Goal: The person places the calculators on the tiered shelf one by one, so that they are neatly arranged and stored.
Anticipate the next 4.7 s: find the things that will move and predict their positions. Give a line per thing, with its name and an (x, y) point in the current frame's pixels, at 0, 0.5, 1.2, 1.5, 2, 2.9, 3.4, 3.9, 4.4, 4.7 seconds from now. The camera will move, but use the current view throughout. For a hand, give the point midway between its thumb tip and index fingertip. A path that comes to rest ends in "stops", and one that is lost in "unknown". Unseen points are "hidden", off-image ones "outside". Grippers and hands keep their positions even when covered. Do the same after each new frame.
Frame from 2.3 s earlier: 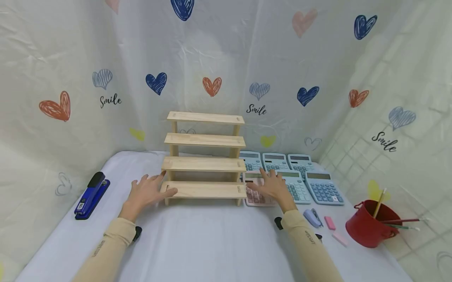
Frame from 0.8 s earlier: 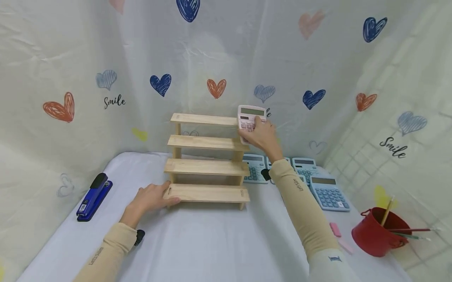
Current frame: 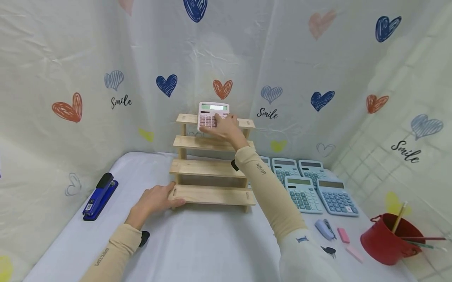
pink calculator: (213, 118) (202, 115) stops
light blue calculator: (303, 195) (303, 195) (303, 195) (303, 195) (303, 195) (300, 194) (304, 188) (289, 156) (261, 124) (246, 121)
right hand: (214, 121) (202, 119) (219, 118) (238, 127) (288, 155) (301, 191) (306, 185) (294, 155) (267, 126) (253, 122)

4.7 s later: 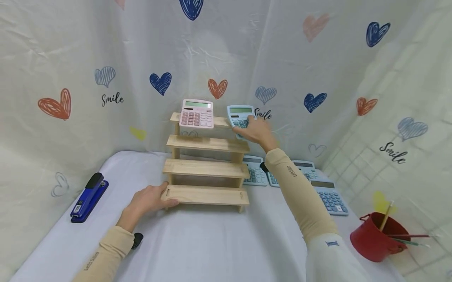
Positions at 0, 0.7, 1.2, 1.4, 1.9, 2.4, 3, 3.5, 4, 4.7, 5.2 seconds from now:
light blue calculator: (242, 121) (231, 117) stops
calculator with blue keys: (330, 199) (330, 199) (330, 199) (330, 199) (330, 199) (330, 199) (326, 196) (325, 195) (312, 182) (267, 155) (239, 151)
right hand: (248, 122) (235, 117) (236, 116) (245, 118) (277, 144) (314, 177) (326, 192) (326, 192) (312, 181) (269, 160) (244, 156)

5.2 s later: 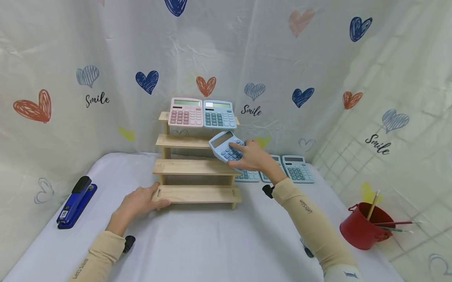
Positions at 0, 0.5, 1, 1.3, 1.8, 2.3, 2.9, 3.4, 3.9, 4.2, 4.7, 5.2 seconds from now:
calculator with blue keys: (228, 148) (215, 143) (212, 142) (204, 141) (185, 140) stops
light blue calculator: (247, 173) (247, 173) (247, 173) (247, 173) (247, 173) (247, 173) (247, 173) (247, 173) (245, 164) (245, 163) (245, 163) (254, 160)
right hand: (234, 153) (221, 146) (215, 142) (207, 145) (193, 144) (192, 144) (246, 145) (252, 164) (245, 170) (244, 169) (244, 168) (255, 164)

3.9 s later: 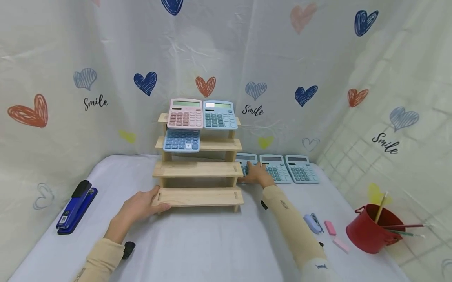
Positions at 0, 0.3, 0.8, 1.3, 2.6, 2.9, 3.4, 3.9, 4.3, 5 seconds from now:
light blue calculator: (246, 168) (246, 166) (246, 165) (255, 162) (240, 153) (228, 151) (219, 145) (217, 143) stops
right hand: (248, 171) (246, 170) (246, 169) (257, 165) (246, 159) (235, 157) (223, 150) (226, 148) (227, 148) (250, 147)

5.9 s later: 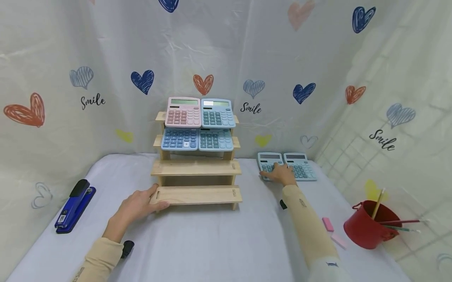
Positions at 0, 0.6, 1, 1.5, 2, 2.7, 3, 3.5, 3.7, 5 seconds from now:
light blue calculator: (270, 166) (270, 169) (266, 170) (261, 166) (246, 171) (220, 172) (216, 170) (198, 168) (192, 168) (179, 166)
right hand: (275, 169) (273, 171) (271, 172) (267, 170) (255, 177) (229, 179) (221, 173) (205, 176) (200, 176) (215, 175)

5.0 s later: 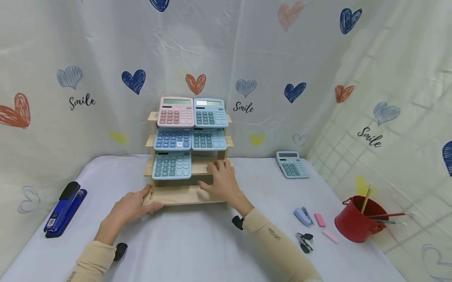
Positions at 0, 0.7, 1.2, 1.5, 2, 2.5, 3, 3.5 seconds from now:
light blue calculator: (292, 164) (292, 164) (290, 164) (289, 165) (281, 164) (265, 165) (245, 176) (222, 180)
right hand: (209, 174) (284, 163) (298, 167) (294, 169) (288, 167) (273, 170) (254, 184) (233, 187)

